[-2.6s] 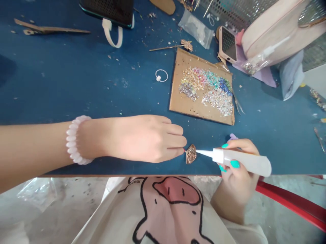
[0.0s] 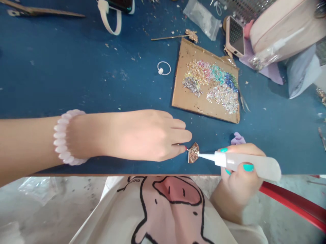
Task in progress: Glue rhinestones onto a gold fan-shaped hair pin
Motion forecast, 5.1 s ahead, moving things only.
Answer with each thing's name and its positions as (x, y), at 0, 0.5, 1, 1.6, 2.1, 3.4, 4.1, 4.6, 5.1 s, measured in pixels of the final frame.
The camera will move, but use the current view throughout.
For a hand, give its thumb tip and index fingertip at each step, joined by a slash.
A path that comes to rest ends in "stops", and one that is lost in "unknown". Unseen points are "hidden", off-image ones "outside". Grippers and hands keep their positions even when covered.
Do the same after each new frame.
left hand: (173, 144)/(171, 150) (174, 143)/(173, 149) (173, 143)/(172, 152) (172, 143)/(175, 151) (179, 147)/(176, 149) (174, 143)/(174, 148) stops
right hand: (241, 160)/(225, 156) (239, 155)/(226, 153) (236, 154)/(227, 153) (242, 163)/(227, 157) (237, 162)/(224, 158) (236, 157)/(223, 154) (239, 157)/(224, 155) unknown

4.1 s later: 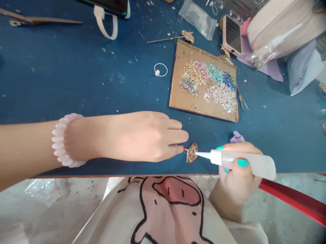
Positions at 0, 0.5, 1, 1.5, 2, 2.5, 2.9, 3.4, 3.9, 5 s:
translucent white glue bottle: (242, 163) (242, 163) (242, 163) (244, 166) (248, 168) (238, 160) (236, 160) (237, 165) (237, 167) (235, 169)
left hand: (172, 143)/(172, 150) (171, 142)/(170, 150) (173, 142)/(174, 149) (172, 143)/(173, 149) (173, 144)/(176, 148) (165, 155)/(182, 155) (168, 157)/(182, 155) (165, 154)/(182, 158) (165, 153)/(182, 157) (171, 153)/(182, 153)

